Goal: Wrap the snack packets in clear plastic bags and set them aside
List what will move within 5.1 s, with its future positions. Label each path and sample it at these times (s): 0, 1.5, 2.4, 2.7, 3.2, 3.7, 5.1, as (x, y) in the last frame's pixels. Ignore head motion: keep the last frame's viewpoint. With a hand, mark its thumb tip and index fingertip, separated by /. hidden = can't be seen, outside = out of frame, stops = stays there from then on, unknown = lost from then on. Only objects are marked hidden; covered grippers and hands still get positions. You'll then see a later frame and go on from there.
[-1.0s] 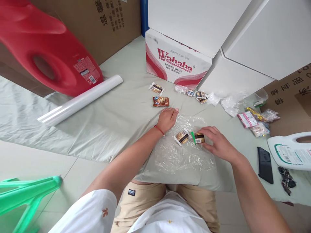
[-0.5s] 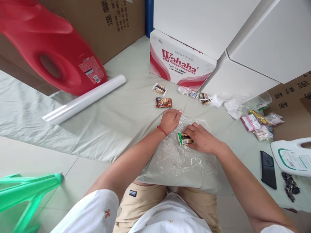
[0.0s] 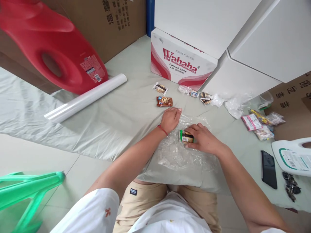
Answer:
clear plastic wrap sheet: (185, 146) (187, 148) (188, 142) (186, 139) (187, 137) (186, 138) (194, 134)
left hand: (181, 109)/(181, 115) (174, 159)/(174, 150) (165, 160)/(174, 145) (171, 147)/(170, 147) (162, 131)/(162, 142) (157, 136)/(153, 130) (181, 139)/(189, 131)
right hand: (186, 144)/(185, 133) (202, 145)/(198, 144) (194, 127)/(191, 129) (187, 125)/(188, 128) (207, 136)/(205, 133) (207, 126)/(204, 123) (195, 131)/(196, 130)

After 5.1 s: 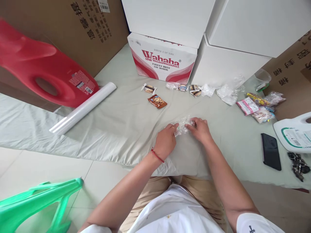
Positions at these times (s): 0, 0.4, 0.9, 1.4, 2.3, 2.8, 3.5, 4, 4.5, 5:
green-edged snack packet: (182, 128) (176, 126) (172, 134) (171, 135) (174, 139) (177, 145) (176, 144) (177, 144) (182, 145) (192, 154)
clear plastic wrap sheet: (182, 127) (177, 125) (173, 133) (172, 133) (175, 139) (178, 144) (176, 144) (178, 145) (182, 144) (192, 154)
left hand: (172, 134)/(180, 125) (172, 132)/(170, 116) (168, 135)/(170, 129) (164, 142)/(174, 135) (168, 132)/(173, 135) (174, 142)/(177, 139) (170, 142)/(171, 143) (175, 143)/(171, 138) (181, 142)/(174, 148) (193, 159)/(190, 152)
right hand: (187, 124)/(189, 123) (181, 118)/(183, 118) (173, 143)/(163, 136) (173, 150)/(164, 143) (176, 130)/(171, 130) (176, 138)/(175, 137) (181, 144)/(171, 141) (175, 141)/(174, 135) (189, 140)/(185, 134) (198, 157)/(195, 153)

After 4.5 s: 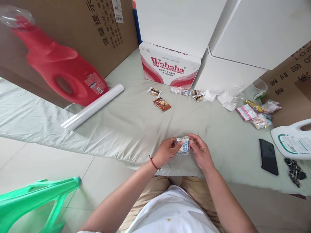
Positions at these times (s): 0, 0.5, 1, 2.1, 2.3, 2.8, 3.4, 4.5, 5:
green-edged snack packet: (183, 146) (193, 155) (216, 145) (271, 119) stops
clear plastic wrap sheet: (183, 146) (193, 155) (216, 145) (271, 119) stops
clear plastic wrap sheet: hidden hidden hidden (222, 98) (204, 106) (187, 120) (186, 118) (188, 121) (184, 128)
left hand: (184, 142)/(177, 148) (195, 159)/(191, 152) (158, 146)/(154, 144) (184, 120)/(185, 119) (186, 117)/(185, 118) (188, 120)/(183, 121) (189, 124)/(184, 123) (180, 113)/(178, 115) (187, 121)/(182, 126)
right hand: (191, 140)/(187, 135) (199, 157)/(196, 154) (263, 113)/(261, 122) (219, 97)/(223, 102) (206, 113)/(209, 115) (195, 121)/(195, 120) (191, 124)/(190, 124) (197, 120)/(198, 119) (194, 123)/(192, 121)

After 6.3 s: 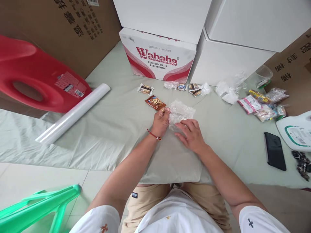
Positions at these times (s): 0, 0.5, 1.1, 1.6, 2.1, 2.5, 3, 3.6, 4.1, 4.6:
clear plastic wrap sheet: (181, 113) (191, 116) (184, 114) (184, 114) (186, 113) (184, 113) (182, 113) (182, 115) (184, 118) (185, 121)
left hand: (172, 107)/(170, 114) (185, 122)/(181, 124) (181, 116)/(177, 117) (180, 114)/(179, 118) (189, 128)/(186, 125) (184, 122)/(182, 122) (181, 117)/(179, 120) (177, 113)/(173, 118) (175, 117)/(179, 115) (175, 110)/(176, 115)
right hand: (178, 133)/(177, 127) (196, 120)/(196, 121) (190, 126)/(190, 122) (188, 126)/(188, 126) (190, 124)/(189, 124) (189, 127)/(186, 127) (191, 124)/(188, 124) (189, 126)/(187, 126) (201, 116)/(203, 112) (201, 118)/(199, 117)

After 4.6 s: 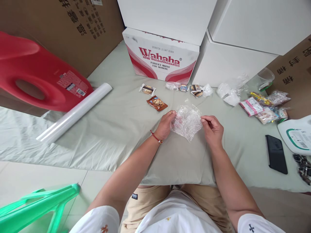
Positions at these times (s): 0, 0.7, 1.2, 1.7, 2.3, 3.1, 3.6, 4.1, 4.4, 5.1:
clear plastic wrap sheet: (187, 122) (183, 125) (180, 128) (185, 124) (192, 120) (214, 131) (196, 131) (200, 122) (188, 120) (190, 133)
left hand: (177, 111)/(177, 116) (180, 114)/(178, 120) (179, 114)/(177, 122) (177, 111)/(182, 122) (178, 112)/(174, 116) (176, 110)/(176, 118) (184, 118)/(182, 126) (174, 112)/(175, 112) (173, 110)/(177, 110) (180, 116)/(177, 116)
right hand: (203, 120)/(201, 118) (197, 116)/(195, 120) (189, 116)/(190, 121) (197, 122)/(197, 128) (206, 126)/(205, 131) (230, 152)/(227, 155) (213, 153)/(211, 154) (218, 150)/(216, 148) (224, 148)/(221, 147) (196, 121)/(196, 125)

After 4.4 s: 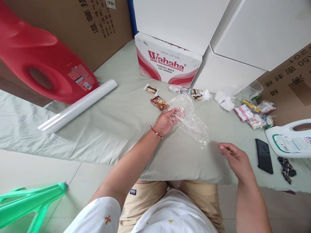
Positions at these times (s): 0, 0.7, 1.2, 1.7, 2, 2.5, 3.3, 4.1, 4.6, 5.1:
clear plastic wrap sheet: (190, 119) (191, 131) (188, 130) (190, 137) (190, 138) (188, 143) (181, 145) (184, 143) (181, 145) (181, 145)
left hand: (176, 109)/(179, 110) (183, 115)/(179, 116) (172, 108)/(168, 111) (175, 106)/(173, 114) (182, 127)/(172, 122) (178, 149)/(169, 144) (151, 159)/(143, 163) (171, 125)/(169, 115) (171, 120)/(170, 115) (168, 117)/(169, 116)
right hand: (219, 147)/(217, 146) (196, 121)/(195, 124) (217, 136)/(214, 141) (218, 141)/(216, 141) (215, 139)/(213, 139) (203, 124)/(204, 125) (203, 121)/(203, 120) (210, 133)/(212, 122) (211, 111)/(210, 111) unknown

